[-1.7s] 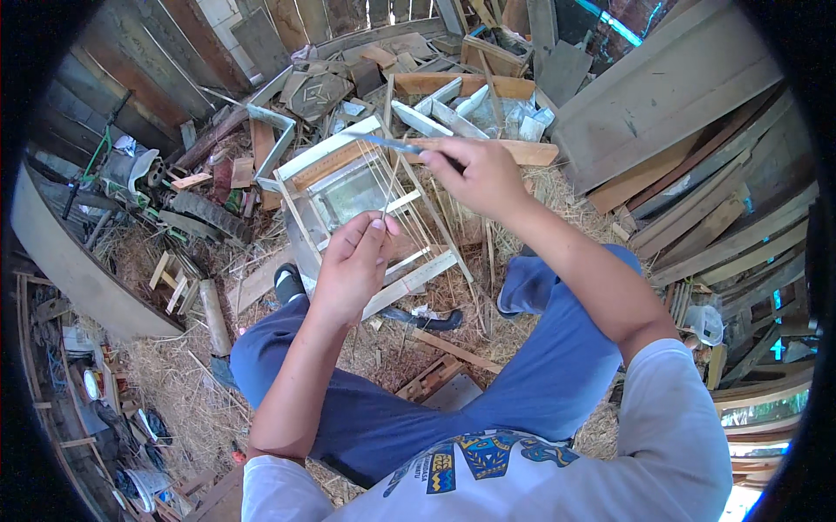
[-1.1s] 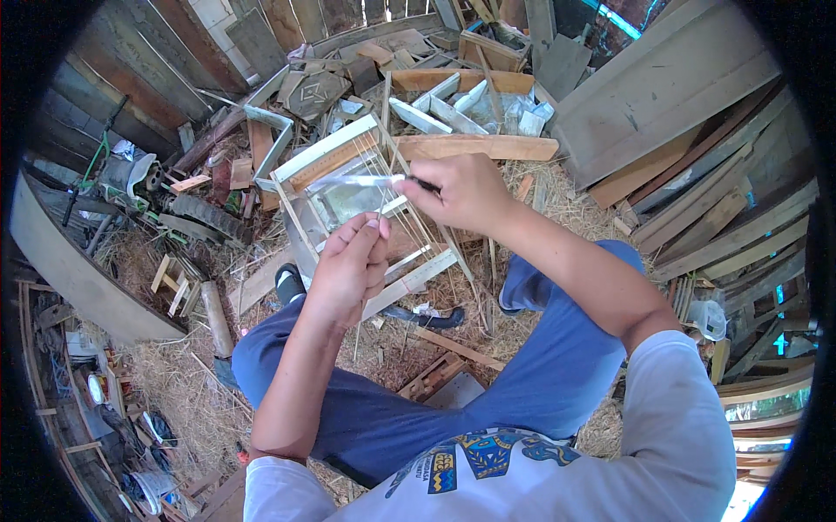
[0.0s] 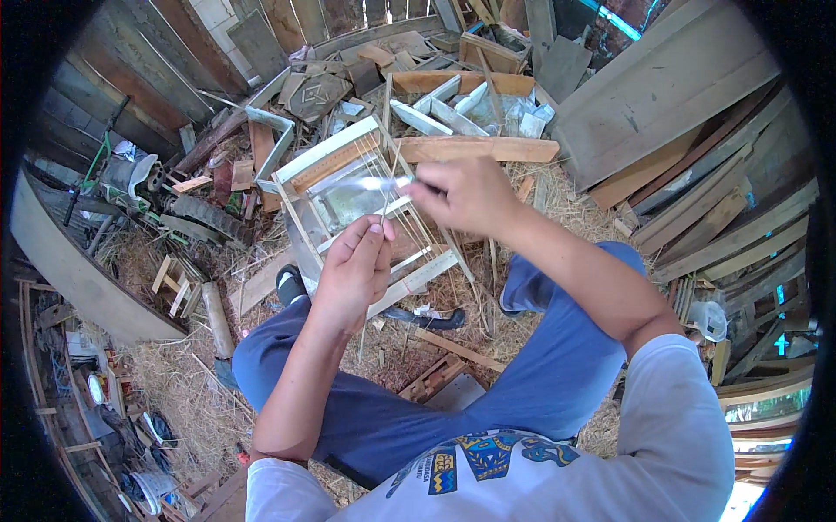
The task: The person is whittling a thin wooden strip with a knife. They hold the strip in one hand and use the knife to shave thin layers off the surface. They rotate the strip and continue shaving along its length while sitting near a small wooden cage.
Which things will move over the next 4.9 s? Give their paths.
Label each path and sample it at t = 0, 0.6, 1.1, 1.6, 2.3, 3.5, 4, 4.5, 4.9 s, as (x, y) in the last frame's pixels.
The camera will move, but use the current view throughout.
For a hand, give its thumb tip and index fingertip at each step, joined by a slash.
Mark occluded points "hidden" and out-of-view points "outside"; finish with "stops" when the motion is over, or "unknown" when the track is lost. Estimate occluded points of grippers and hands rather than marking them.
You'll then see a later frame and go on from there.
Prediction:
black-handled knife: (392, 184) (401, 162) (387, 190) (389, 189) (406, 157) (433, 112) (471, 103) (571, 89) (456, 454)
thin wooden strip: (383, 215) (381, 215) (384, 219) (386, 220) (381, 212) (380, 201) (429, 224) (450, 361) (405, 507)
left hand: (378, 225)/(391, 234) (377, 225)/(386, 233) (382, 227)/(389, 236) (379, 227)/(382, 237) (377, 220)/(388, 228) (381, 209)/(386, 213) (427, 250)/(425, 255) (438, 389)/(445, 398) (391, 520)/(420, 502)
right hand: (410, 173)/(432, 173) (415, 166)/(435, 168) (406, 190)/(428, 187) (411, 183)/(436, 185) (419, 166)/(441, 174) (437, 118)/(440, 144) (453, 139)/(440, 151) (530, 208)/(494, 216) (532, 484)/(533, 424)

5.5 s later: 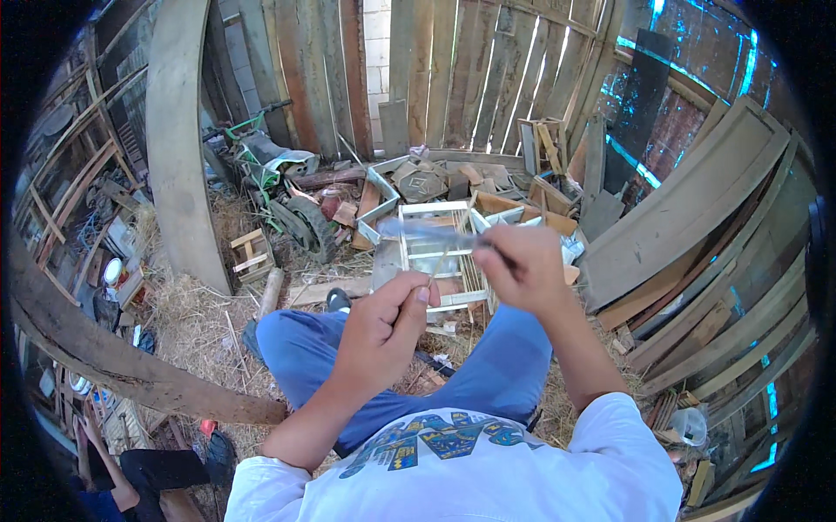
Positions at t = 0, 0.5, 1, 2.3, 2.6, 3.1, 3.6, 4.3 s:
black-handled knife: (455, 238) (460, 223) (521, 193) (501, 210) (513, 205) (490, 201) (501, 187) (508, 187)
thin wooden strip: (432, 275) (443, 242) (454, 164) (414, 169) (436, 186) (442, 186) (466, 188) (494, 196)
left hand: (424, 292)/(433, 303) (433, 258)/(442, 266) (452, 170)/(457, 173) (410, 164)/(413, 167) (407, 163)/(409, 167) (413, 170)/(412, 171) (442, 194)/(440, 193) (472, 216)/(477, 223)
right hand: (477, 257)/(484, 252) (484, 205)/(498, 207) (515, 201)/(512, 214) (484, 237)/(498, 233) (495, 231)/(508, 225) (480, 212)/(486, 223) (484, 195)/(484, 206) (492, 198)/(494, 206)

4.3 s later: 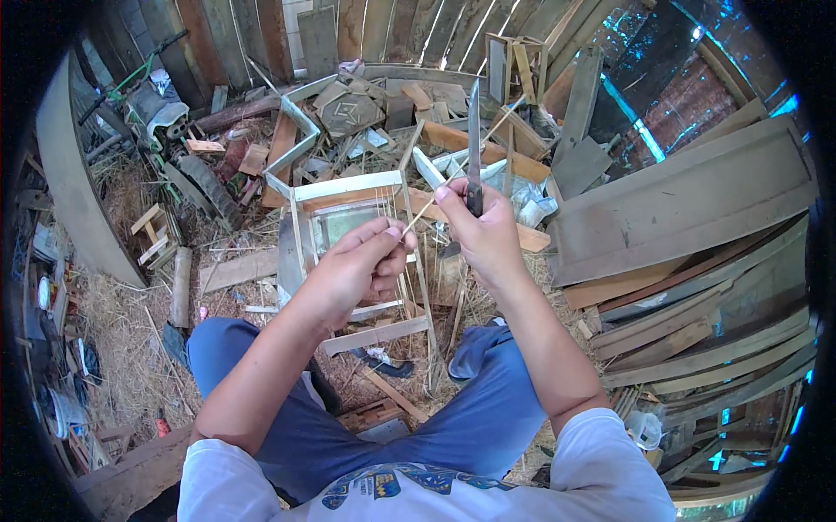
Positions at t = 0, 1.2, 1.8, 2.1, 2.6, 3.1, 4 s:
black-handled knife: (474, 170) (402, 230) (387, 228) (401, 198) (404, 198) (412, 189) (396, 230)
thin wooden strip: (444, 188) (406, 210) (395, 214) (398, 203) (398, 205) (398, 208) (400, 222)
left hand: (400, 233)/(408, 246) (384, 237)/(392, 250) (378, 236)/(387, 243) (378, 234)/(387, 243) (378, 235)/(386, 245) (376, 236)/(383, 247) (382, 243)/(388, 253)
right hand: (440, 190)/(443, 203) (412, 230)/(430, 236) (392, 238)/(415, 241) (406, 218)/(425, 227) (409, 216)/(427, 223) (415, 213)/(432, 220) (412, 229)/(428, 238)

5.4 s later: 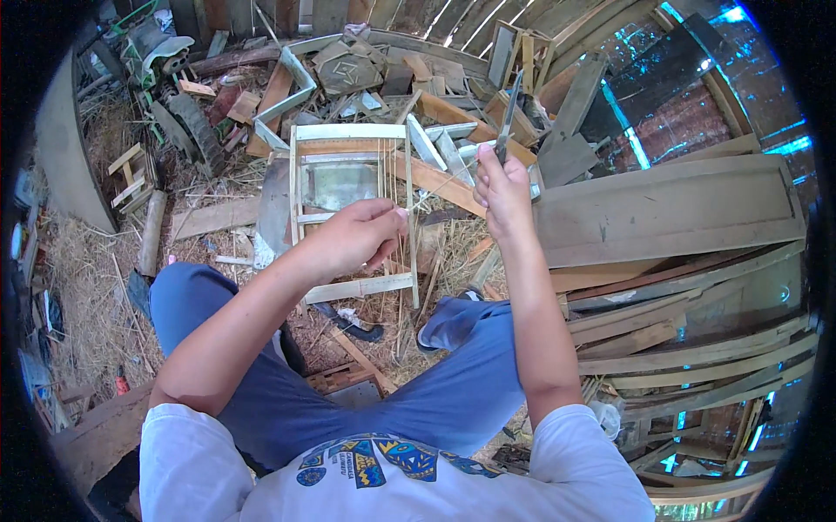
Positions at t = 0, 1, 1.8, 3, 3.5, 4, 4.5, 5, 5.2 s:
black-handled knife: (504, 133) (399, 173) (399, 171) (400, 197) (407, 211) (386, 285) (389, 363) (359, 366) (350, 381)
thin wooden strip: (438, 187) (391, 177) (387, 176) (394, 200) (398, 201) (381, 281) (403, 356) (373, 369) (368, 371)
left hand: (404, 216)/(403, 238) (371, 197)/(381, 209) (366, 198)/(373, 209) (371, 217)/(375, 233) (371, 229)/(375, 241) (356, 326)/(360, 331) (357, 402)/(362, 398) (332, 415)/(339, 410) (333, 415)/(341, 408)
right hand: (483, 143)/(482, 158) (408, 188)/(418, 198) (395, 188)/(408, 198) (411, 202)/(423, 209) (418, 218)/(436, 226) (412, 283)/(436, 286) (409, 378)/(444, 373) (386, 377)/(422, 372) (382, 381)/(423, 375)

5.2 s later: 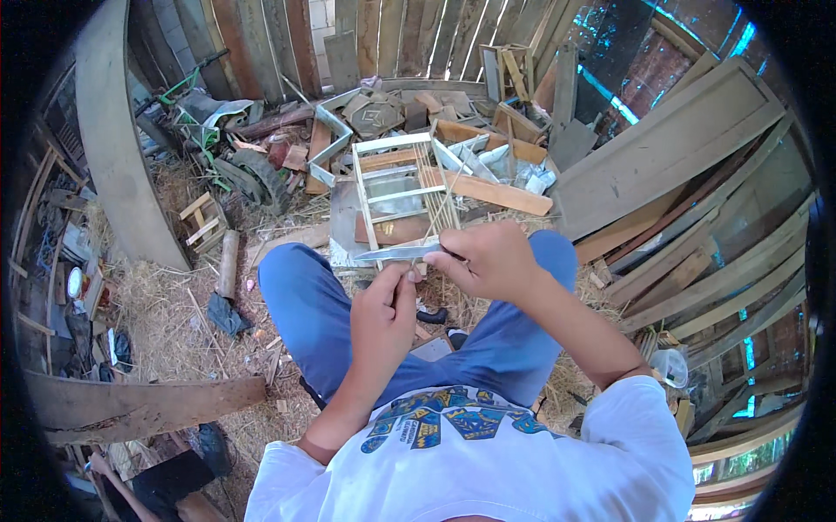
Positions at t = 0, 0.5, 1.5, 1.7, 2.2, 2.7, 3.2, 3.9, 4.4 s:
black-handled knife: (418, 252) (416, 247) (426, 161) (418, 153) (408, 190) (401, 226) (443, 164) (455, 199) (532, 173)
thin wooden strip: (428, 235) (428, 216) (406, 179) (398, 189) (405, 200) (402, 210) (389, 208) (346, 197) (402, 126)
small wooden cage frame: (404, 196) (404, 196) (404, 196) (404, 196) (404, 196) (404, 196) (404, 196) (403, 192) (468, 138)
left hand: (409, 275)/(414, 275) (407, 262)/(411, 261) (376, 251)/(385, 255) (370, 265)/(381, 274) (391, 253)/(402, 262) (386, 257)/(391, 259) (375, 250)/(382, 256) (369, 207)/(360, 214) (418, 135)/(414, 142)
right hand: (439, 242)/(466, 244) (430, 255)/(461, 256) (429, 177)/(451, 187) (426, 166)/(436, 183) (407, 202)/(414, 207) (412, 227)/(429, 233) (448, 172)/(455, 191) (438, 204)/(445, 205) (503, 177)/(509, 177)

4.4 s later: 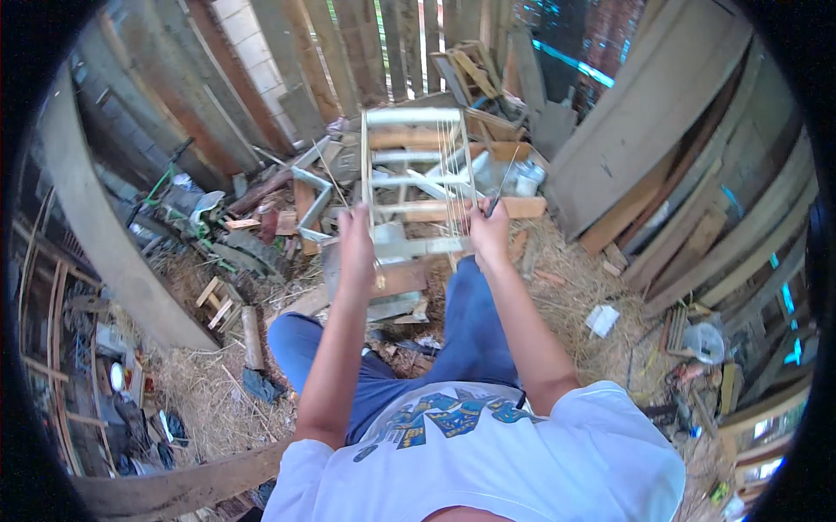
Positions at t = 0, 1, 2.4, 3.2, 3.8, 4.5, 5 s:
black-handled knife: (498, 194) (597, 303) (606, 325) (537, 237) (405, 240) (329, 262) (301, 298)
thin wooden strip: (344, 200) (518, 272) (390, 293) (298, 337) (296, 300) (266, 290) (254, 331)
small wooden cage frame: (418, 183) (555, 276) (571, 276) stops
left hand: (359, 206)/(362, 209) (519, 272)/(523, 277) (388, 329)/(389, 327) (306, 379)/(303, 373) (298, 355)/(296, 350) (270, 339)/(272, 336) (266, 376)/(271, 374)
right hand: (469, 209)/(475, 207) (582, 304)/(584, 305) (604, 312)/(588, 309) (531, 247)/(506, 242) (399, 248)/(400, 242) (342, 277)/(347, 260) (321, 312)/(321, 296)

